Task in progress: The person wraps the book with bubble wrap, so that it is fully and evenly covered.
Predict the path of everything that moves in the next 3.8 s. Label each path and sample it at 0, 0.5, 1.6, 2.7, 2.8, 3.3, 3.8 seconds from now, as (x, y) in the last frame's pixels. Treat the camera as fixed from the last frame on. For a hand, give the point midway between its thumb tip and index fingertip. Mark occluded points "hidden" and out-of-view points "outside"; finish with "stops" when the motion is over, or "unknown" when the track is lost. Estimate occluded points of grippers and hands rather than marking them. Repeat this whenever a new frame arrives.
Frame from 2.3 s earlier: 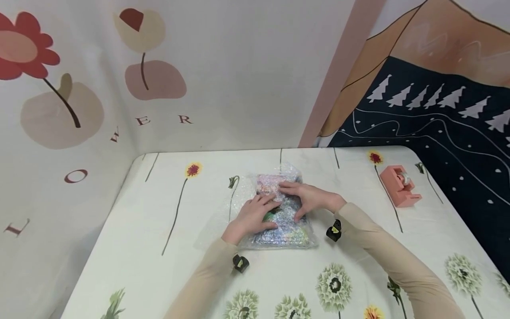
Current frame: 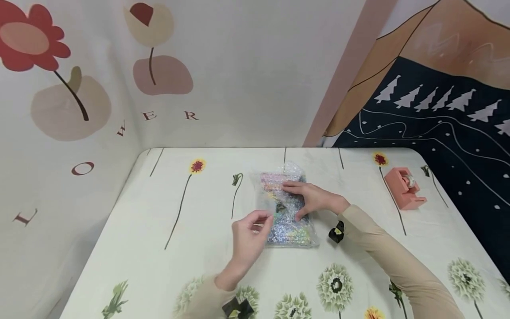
left hand: (266, 217) (300, 226) (286, 219) (285, 209) stops
right hand: (281, 204) (282, 201) (279, 199) (281, 195) (282, 193) (318, 184) (385, 176)

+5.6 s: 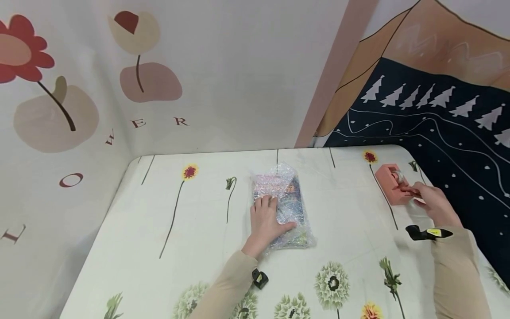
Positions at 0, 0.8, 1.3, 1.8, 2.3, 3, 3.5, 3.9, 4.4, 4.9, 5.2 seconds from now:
piece of clear tape: hidden (407, 191) (406, 197) (406, 199) (406, 202) (407, 200) (408, 200) (406, 200) (403, 205) (392, 194) (377, 192)
right hand: (405, 188) (405, 193) (407, 197) (411, 202) (402, 205) (401, 205) (401, 204) (402, 205) (399, 207) (387, 195) (375, 189)

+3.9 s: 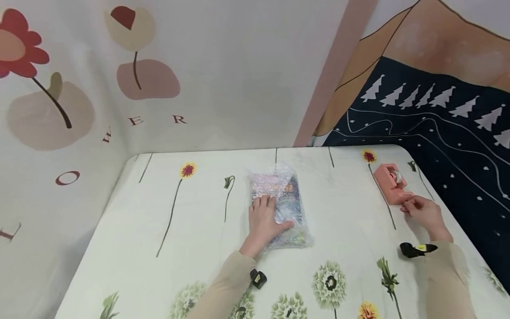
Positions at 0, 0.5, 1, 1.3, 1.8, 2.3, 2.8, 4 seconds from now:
piece of clear tape: (405, 200) (401, 205) (390, 194) (375, 192) (346, 187) (310, 186) (285, 192) (281, 199)
right hand: (400, 206) (397, 207) (386, 195) (374, 189) (342, 184) (305, 185) (282, 197) (278, 207)

